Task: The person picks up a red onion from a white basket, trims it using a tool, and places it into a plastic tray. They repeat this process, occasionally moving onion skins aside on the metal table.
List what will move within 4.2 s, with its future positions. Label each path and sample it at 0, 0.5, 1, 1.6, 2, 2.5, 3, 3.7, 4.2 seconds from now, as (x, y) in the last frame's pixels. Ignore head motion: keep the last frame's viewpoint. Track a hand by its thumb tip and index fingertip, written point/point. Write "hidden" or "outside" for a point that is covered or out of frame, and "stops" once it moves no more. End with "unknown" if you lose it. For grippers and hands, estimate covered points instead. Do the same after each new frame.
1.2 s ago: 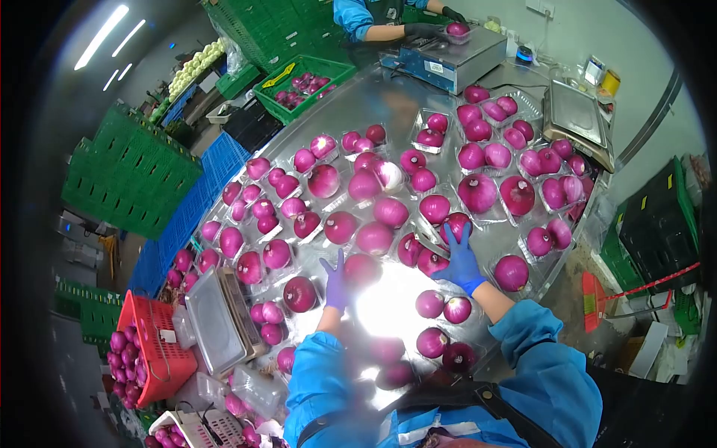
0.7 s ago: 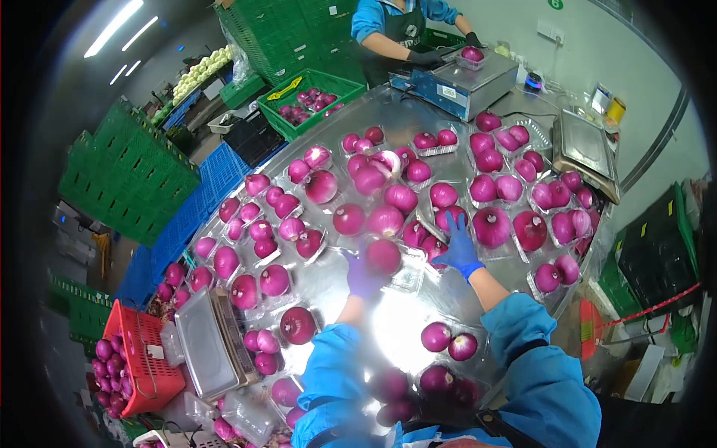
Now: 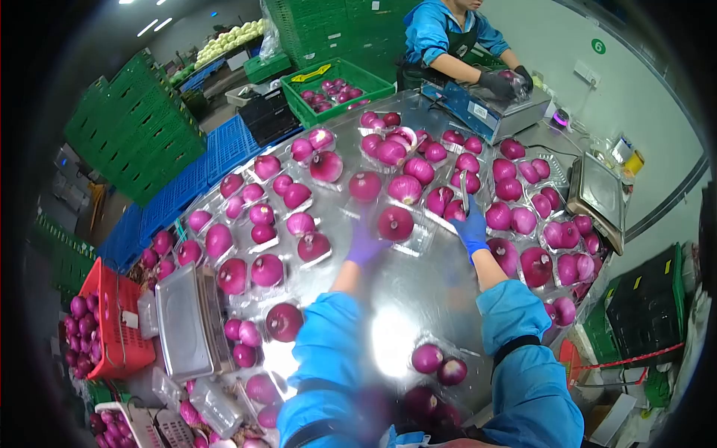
clear tray with two red onions: (439, 364) (439, 364) (439, 364) (462, 296) (470, 264) (467, 266) (443, 265) stops
clear tray with two red onions: (434, 408) (434, 408) (432, 407) (452, 330) (446, 281) (432, 260) (425, 283) hidden hidden
clear tray with two red onions: (373, 412) (373, 412) (373, 412) (402, 356) (399, 293) (380, 249) (373, 246) stops
clear tray with two red onions: hidden (320, 400) (320, 400) (327, 349) (324, 325) (309, 302) (317, 315) stops
clear tray with two red onions: hidden outside outside (376, 396) (396, 336) (361, 282) (360, 287) (327, 330) (327, 330)
clear tray with two red onions: (264, 400) (264, 400) (264, 400) (264, 400) (264, 400) (264, 400) (264, 400) (262, 400) (345, 400)
small trimming knife: (464, 193) (449, 308) (413, 432) (451, 334) (446, 263) (435, 237) hidden hidden hidden
left hand: (393, 242)/(362, 203) (305, 439)/(259, 414) outside/(305, 434) (400, 404)/(385, 381) (404, 331)/(356, 321) (370, 277)/(328, 257) (363, 283)/(343, 264) outside outside
right hand: (453, 220)/(469, 194) (461, 413)/(475, 383) outside/(425, 422) (433, 355)/(454, 326) (431, 287)/(450, 265) (417, 258)/(433, 243) (396, 307)/(393, 289) (251, 422)/(235, 403) (349, 430)/(346, 405)

